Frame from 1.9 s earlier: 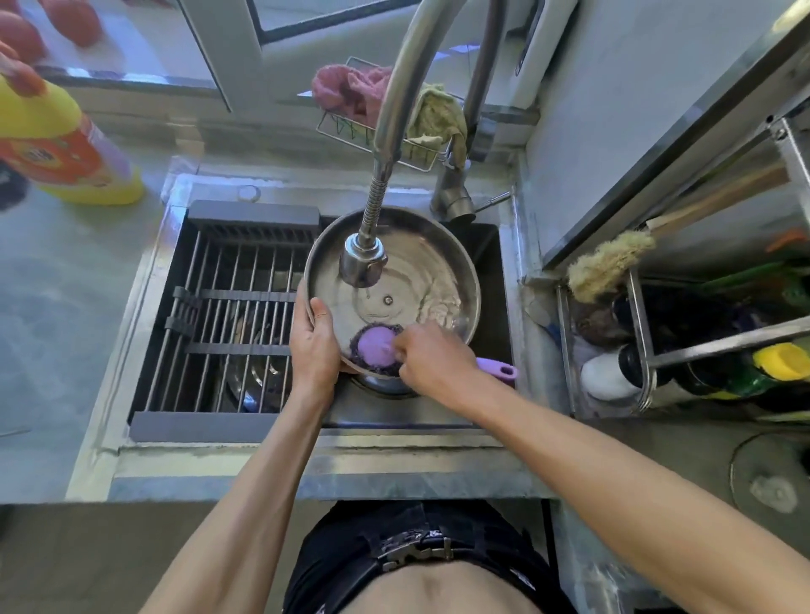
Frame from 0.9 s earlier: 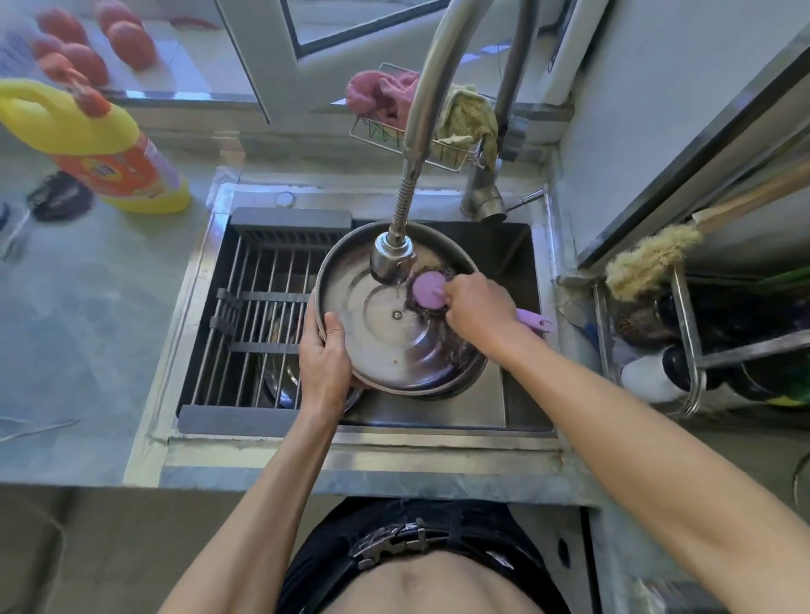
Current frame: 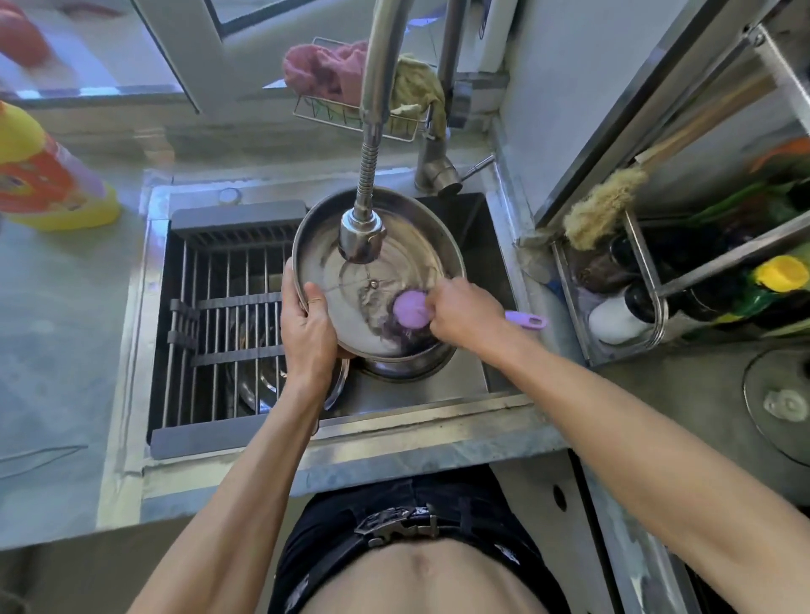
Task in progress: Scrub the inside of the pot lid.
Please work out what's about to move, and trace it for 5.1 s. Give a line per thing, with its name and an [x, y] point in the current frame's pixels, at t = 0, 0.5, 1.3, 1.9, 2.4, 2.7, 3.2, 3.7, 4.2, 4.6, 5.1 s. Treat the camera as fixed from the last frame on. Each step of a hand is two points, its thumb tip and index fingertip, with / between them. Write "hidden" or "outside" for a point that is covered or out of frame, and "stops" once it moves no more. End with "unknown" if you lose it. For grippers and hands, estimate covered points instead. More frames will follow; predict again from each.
deep steel pot lid with black knob: [378, 275] [383, 270] [385, 269] [399, 272] [360, 264] [397, 280] [375, 276] [360, 266] [373, 304] [388, 336] [397, 343]
purple-handled steel wool scrubber: [413, 310] [397, 239] [347, 285] [348, 292] [393, 303] [351, 284] [372, 334] [397, 267] [399, 301] [434, 319] [448, 302]
left hand: [310, 281]/[297, 257] [311, 280]/[300, 254] [315, 280]/[300, 264] [328, 280]/[318, 263] [297, 273]/[275, 255] [327, 284]/[313, 258] [312, 274]/[289, 251] [291, 266]/[272, 244] [315, 271]/[325, 259] [333, 308]/[335, 317] [342, 320]/[346, 329]
right hand: [440, 315]/[436, 319] [418, 247]/[422, 251] [379, 294]/[379, 297] [372, 299]/[375, 307] [421, 310]/[419, 319] [377, 293]/[378, 301] [402, 339]/[414, 348] [422, 271]/[422, 268] [416, 308]/[423, 324] [442, 322]/[443, 331] [454, 307]/[461, 314]

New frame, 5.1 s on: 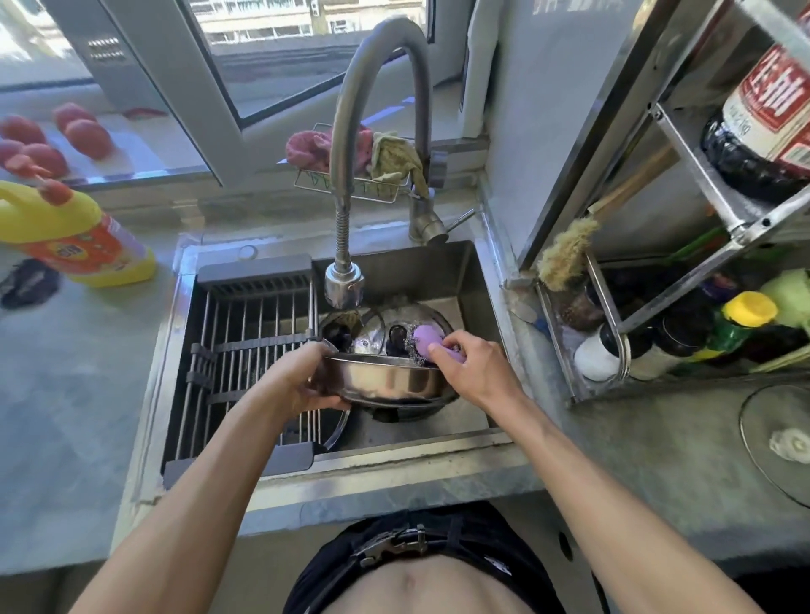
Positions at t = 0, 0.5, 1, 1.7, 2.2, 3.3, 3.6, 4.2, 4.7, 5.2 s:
deep steel pot lid with black knob: [383, 380] [368, 337] [376, 319] [374, 320] [378, 306] [392, 319] [366, 314] [372, 330] [380, 344] [398, 369]
purple-handled steel wool scrubber: [428, 341] [419, 335] [425, 310] [404, 326] [380, 294] [374, 288] [383, 342] [431, 285] [420, 248] [439, 323]
left hand: [332, 360]/[337, 367] [326, 376]/[323, 346] [355, 390]/[344, 360] [322, 335]/[325, 326] [325, 323]/[320, 305] [327, 327]/[341, 316] [299, 325]/[318, 321] [337, 306]/[337, 289] [331, 335]/[342, 312] [345, 340]/[347, 355]
right hand: [432, 345]/[442, 352] [435, 339]/[432, 344] [441, 315]/[437, 321] [422, 327]/[423, 328] [407, 307]/[390, 299] [400, 299]/[389, 292] [405, 338]/[415, 349] [445, 279]/[462, 275] [422, 236]/[443, 243] [447, 323]/[455, 331]

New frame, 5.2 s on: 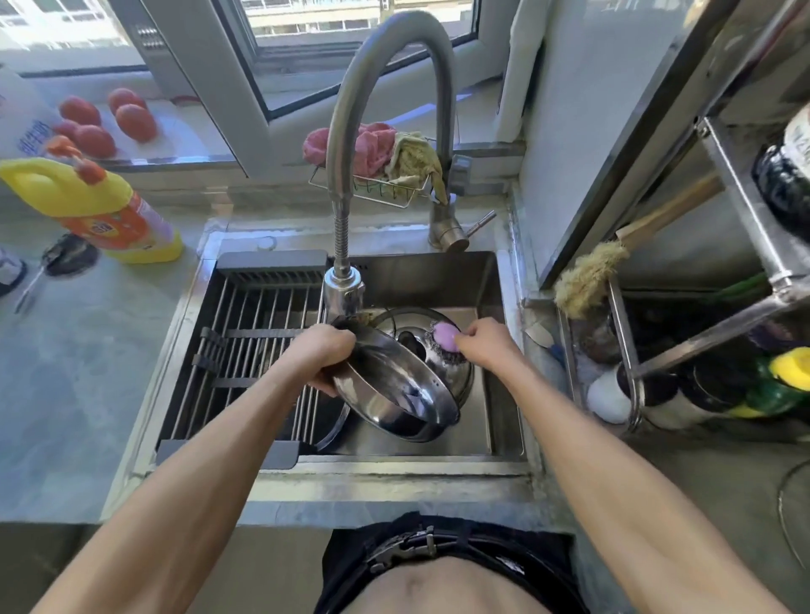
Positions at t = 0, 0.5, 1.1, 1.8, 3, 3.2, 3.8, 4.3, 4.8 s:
deep steel pot lid with black knob: [392, 381] [381, 381] [373, 357] [398, 349] [393, 344] [396, 347] [387, 361] [381, 353] [362, 365]
purple-handled steel wool scrubber: [445, 337] [449, 338] [475, 333] [497, 351] [447, 268] [445, 260] [438, 256] [439, 270] [384, 320]
left hand: [341, 344]/[342, 359] [346, 335]/[343, 345] [322, 382]/[330, 365] [379, 378]/[351, 343] [321, 339]/[349, 336] [329, 339]/[360, 334] [332, 337]/[349, 345] [333, 331]/[349, 351] [344, 358]/[354, 334]
right hand: [454, 337]/[463, 347] [463, 339]/[468, 350] [477, 340]/[490, 338] [463, 365]/[472, 371] [461, 242]/[463, 271] [461, 229]/[459, 261] [470, 227]/[458, 253] [451, 254]/[449, 276] [397, 320]/[401, 320]

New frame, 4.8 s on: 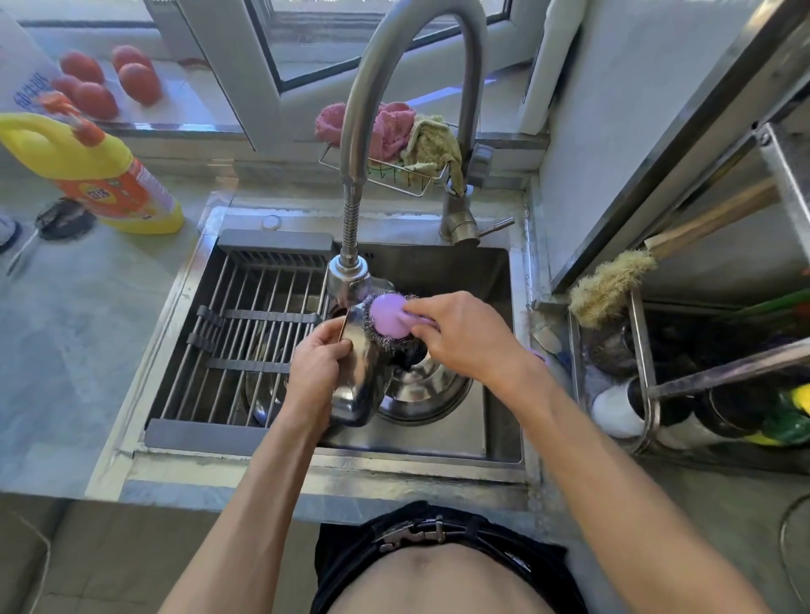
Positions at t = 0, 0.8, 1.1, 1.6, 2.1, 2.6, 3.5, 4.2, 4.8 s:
deep steel pot lid with black knob: [363, 360] [362, 366] [354, 358] [344, 376] [338, 389] [343, 373] [361, 379] [363, 376] [355, 380]
purple-handled steel wool scrubber: [390, 315] [373, 306] [367, 307] [362, 323] [349, 340] [358, 315] [365, 322] [368, 315] [376, 314]
left hand: [345, 351]/[357, 327] [328, 322]/[336, 357] [323, 331]/[327, 362] [331, 363]/[340, 339] [338, 373]/[345, 340] [341, 378]/[351, 349] [351, 363]/[368, 330] [361, 368]/[361, 340] [354, 363]/[366, 347]
right hand: [404, 316]/[407, 317] [401, 307]/[392, 301] [392, 305]/[380, 299] [389, 324]/[385, 328] [381, 342]/[372, 340] [390, 319]/[384, 316] [394, 323]/[393, 326] [391, 317]/[393, 324] [391, 311]/[404, 324]

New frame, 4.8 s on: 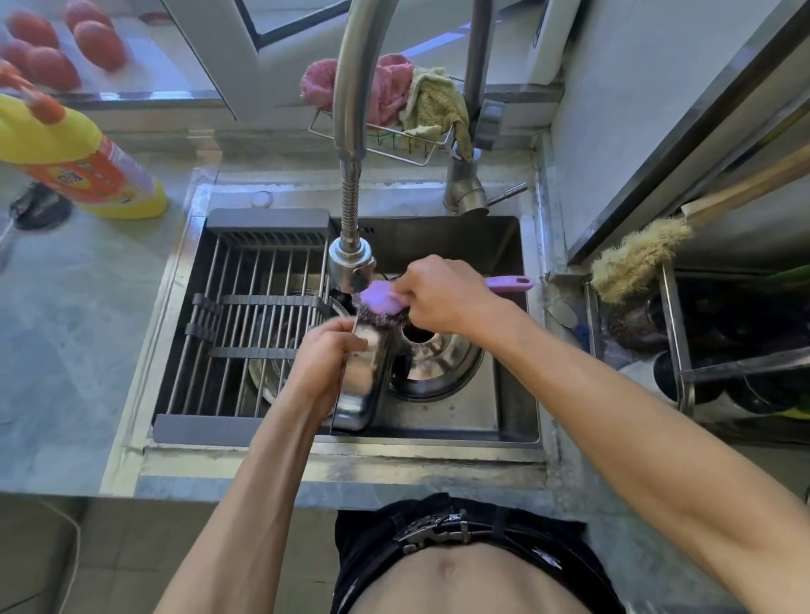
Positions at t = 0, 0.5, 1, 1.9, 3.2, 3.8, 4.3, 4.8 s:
deep steel pot lid with black knob: [364, 368] [359, 346] [367, 335] [365, 302] [350, 310] [377, 336] [369, 319] [373, 343]
purple-handled steel wool scrubber: [382, 299] [381, 279] [426, 261] [452, 324] [424, 297] [401, 251] [383, 334] [398, 262]
left hand: [362, 351]/[373, 333] [335, 281]/[337, 325] [289, 299]/[315, 303] [298, 330]/[323, 310] [266, 300]/[307, 298] [298, 319]/[337, 327] [298, 305]/[334, 313] [300, 323]/[339, 337]
right hand: [399, 295]/[413, 307] [394, 276]/[386, 279] [438, 263]/[431, 258] [459, 333]/[451, 338] [440, 304]/[441, 314] [430, 265]/[424, 274] [412, 348]/[402, 332] [430, 280]/[427, 292]

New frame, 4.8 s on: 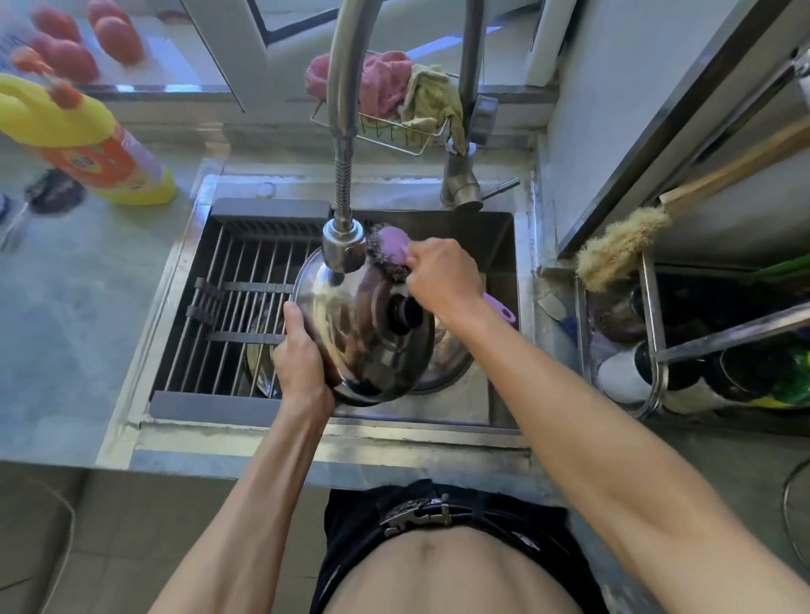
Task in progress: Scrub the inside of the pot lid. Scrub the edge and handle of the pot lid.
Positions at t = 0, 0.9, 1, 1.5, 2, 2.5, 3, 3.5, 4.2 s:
deep steel pot lid with black knob: [364, 324] [342, 315] [345, 319] [358, 322] [351, 343] [355, 341] [403, 342] [429, 345] [437, 349]
purple-handled steel wool scrubber: [391, 247] [384, 293] [402, 293] [449, 282] [455, 238] [450, 211] [466, 305] [497, 318] [497, 323]
domed steel pot lid with black knob: [445, 357] [445, 357] [445, 357] [445, 357] [445, 357] [445, 357] [445, 357] [445, 357] [368, 324]
left hand: [294, 301]/[332, 318] [276, 298]/[310, 310] [279, 300]/[313, 313] [310, 285]/[333, 323] [341, 302]/[346, 326] [334, 294]/[340, 318] [349, 312]/[363, 323] [368, 303]/[400, 335] [410, 327]/[421, 307]
right hand: [421, 266]/[419, 277] [408, 302]/[408, 308] [422, 300]/[423, 306] [465, 289]/[459, 289] [465, 229]/[494, 230] [449, 197]/[462, 211] [456, 315]/[493, 307] [472, 333]/[511, 317] [475, 346]/[511, 329]

